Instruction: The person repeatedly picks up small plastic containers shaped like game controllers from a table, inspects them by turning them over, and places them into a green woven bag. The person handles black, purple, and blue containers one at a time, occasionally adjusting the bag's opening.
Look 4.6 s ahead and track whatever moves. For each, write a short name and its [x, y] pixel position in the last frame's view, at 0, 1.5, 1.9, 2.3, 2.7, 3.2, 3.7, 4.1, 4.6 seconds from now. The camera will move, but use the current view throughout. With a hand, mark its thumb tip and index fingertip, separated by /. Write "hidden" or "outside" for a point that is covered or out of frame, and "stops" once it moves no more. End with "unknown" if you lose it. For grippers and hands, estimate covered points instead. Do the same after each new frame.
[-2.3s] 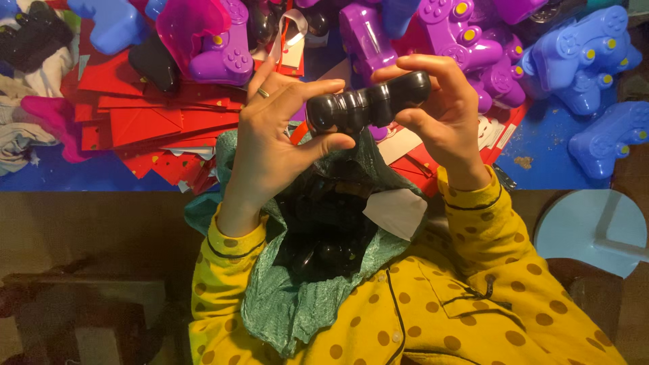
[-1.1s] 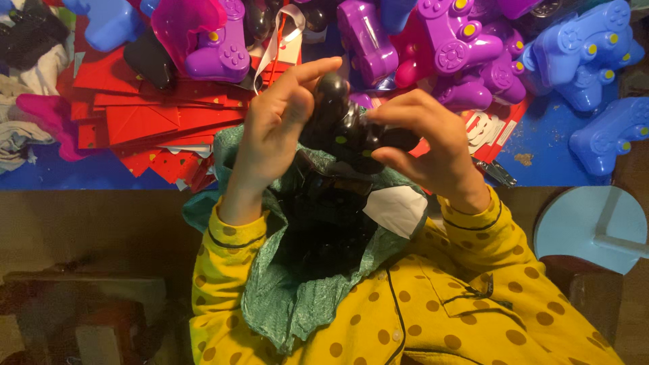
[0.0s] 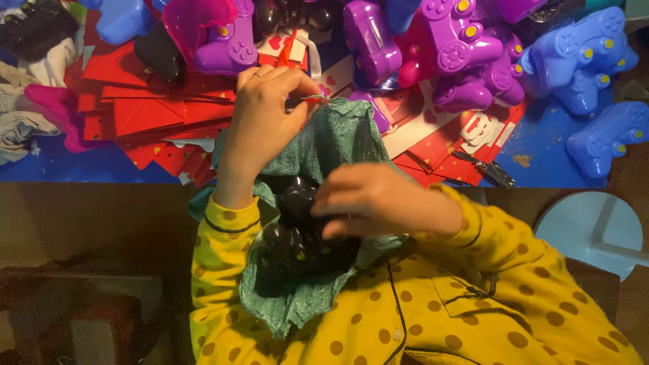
green woven bag: [309, 213] outside outside outside outside outside outside outside outside
black controller-shaped container: [294, 14] hidden outside outside outside outside outside outside hidden
red and white ribbon: [296, 61] [296, 61] [296, 61] [296, 61] [296, 61] [156, 110] [196, 85] [196, 85] hidden
left hand: [315, 104]/[313, 95] [68, 232]/[69, 212] [55, 239]/[57, 220] [123, 204]/[116, 182] [136, 248]/[101, 191] [120, 134]/[88, 81] [176, 160]/[176, 145] [151, 289]/[59, 244] outside

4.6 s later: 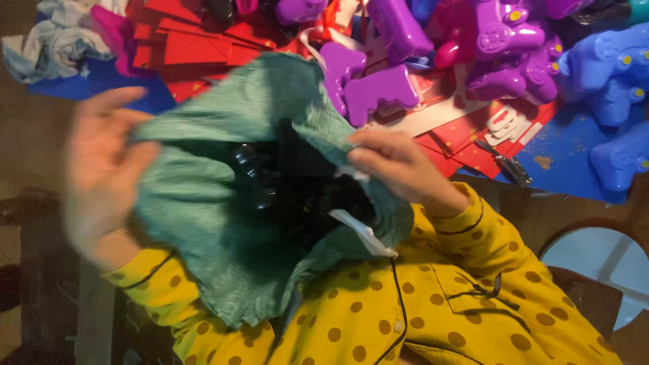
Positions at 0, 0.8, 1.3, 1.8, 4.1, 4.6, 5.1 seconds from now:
green woven bag: [269, 188] [334, 166] [344, 133] [319, 108] [325, 108] [315, 115] [315, 109]
black controller-shaped container: hidden hidden hidden outside outside [352, 37] [352, 37]
left hand: [162, 150]/[135, 94] [334, 112]/[346, 81] [364, 74]/[366, 45] [344, 52]/[345, 16] outside outside outside
right hand: [361, 151]/[351, 144] [435, 115]/[434, 82] outside outside outside unknown

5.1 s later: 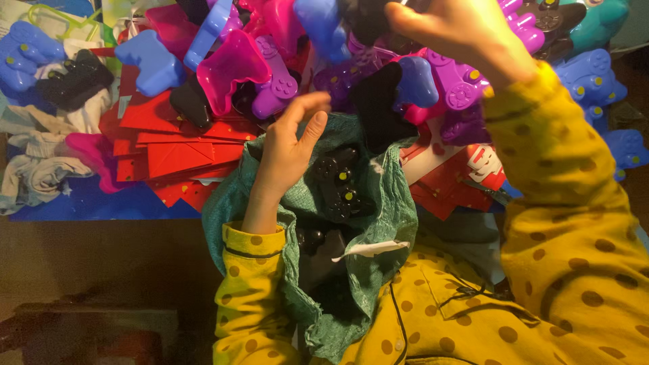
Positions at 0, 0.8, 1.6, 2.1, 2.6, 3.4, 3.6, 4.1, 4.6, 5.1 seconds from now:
green woven bag: [319, 233] [323, 238] [323, 238] [321, 236] [323, 250] [323, 250] [323, 250] [330, 254] [334, 236] [325, 238]
black controller-shaped container: [373, 16] [362, 120] [341, 224] [341, 224] [341, 224] [341, 224] [341, 224] [341, 224] hidden hidden
black controller-shaped container: hidden [424, 29] [424, 29] [397, 28] [373, 26] [364, 130] [365, 136] [341, 187] [356, 231] [365, 227]
purple controller-shaped container: hidden [459, 74] [459, 74] [459, 74] [459, 74] [459, 74] [459, 74] [459, 74] [459, 74] [405, 68]
left hand: [325, 113]/[320, 92] [316, 140]/[317, 118] [259, 112]/[292, 90] [359, 164]/[366, 157] [344, 143]/[332, 103] [346, 156]/[342, 113] [344, 159]/[341, 119] [316, 189]/[333, 146] [373, 244]/[383, 202] [375, 196]/[376, 159]
right hand: [400, 17]/[407, 4] [418, 103]/[375, 108] [396, 167]/[372, 145] unknown

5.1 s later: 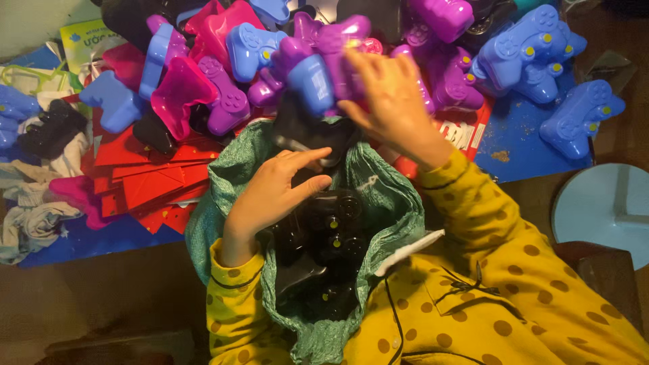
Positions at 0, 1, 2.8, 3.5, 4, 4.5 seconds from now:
black controller-shaped container: [370, 14] [359, 9] [304, 181] hidden hidden hidden
black controller-shaped container: hidden hidden outside [308, 139] [320, 137] [319, 130]
left hand: [328, 183]/[326, 147] [315, 157]/[303, 114] [230, 114]/[238, 76] [268, 165]/[245, 95] [307, 170]/[293, 111] [311, 151]/[260, 84]
right hand: [346, 104]/[350, 49] [387, 13]/outside outside [334, 155]/[343, 130] [347, 147]/[347, 93] [339, 140]/[337, 93]

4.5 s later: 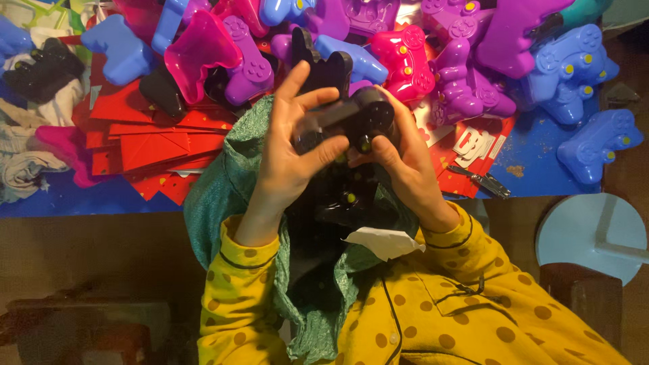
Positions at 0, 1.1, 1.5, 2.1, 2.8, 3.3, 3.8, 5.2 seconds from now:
black controller-shaped container: [345, 124] [372, 149] [382, 153] [340, 181] [338, 213] [338, 213] [338, 213] hidden
black controller-shaped container: hidden hidden hidden hidden hidden [541, 5] [556, 10] [376, 116]
left hand: [346, 146]/[302, 67] [367, 178]/[353, 122] [374, 178]/[359, 117] [316, 124]/[315, 113] [351, 157]/[349, 130] [387, 161]/[390, 132] [390, 168]/[394, 136] [372, 150]/[337, 77]
right hand: [377, 139]/[377, 89] [364, 174]/[407, 129] [387, 175]/[409, 121] [339, 193]/[342, 151] [492, 73]/[558, 17] unknown

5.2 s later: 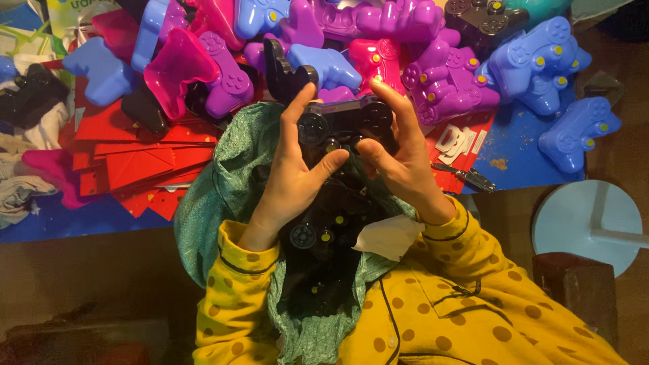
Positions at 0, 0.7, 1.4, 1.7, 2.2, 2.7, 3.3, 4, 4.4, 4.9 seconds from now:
black controller-shaped container: [345, 124] [344, 126] [344, 138] [348, 140] [349, 141] [350, 143] [321, 217] stops
black controller-shaped container: [485, 18] [485, 18] [485, 18] [485, 18] [485, 18] [485, 18] [485, 18] [487, 10] [312, 82] [332, 123]
left hand: [347, 155]/[309, 89] [342, 156]/[321, 117] [339, 157]/[322, 117] [317, 150]/[326, 119] [323, 140]/[328, 123] [310, 130]/[330, 124] [275, 159]/[315, 110] [311, 150]/[333, 111] [358, 177]/[297, 77] [323, 132]/[310, 91]
right hand: [358, 143]/[375, 86] [357, 151]/[374, 100] [361, 156]/[373, 105] [381, 139]/[375, 107] [372, 137]/[377, 114] [387, 133]/[375, 114] [374, 138]/[371, 103] [473, 41]/outside [361, 146]/[349, 98] [353, 119]/[362, 66]

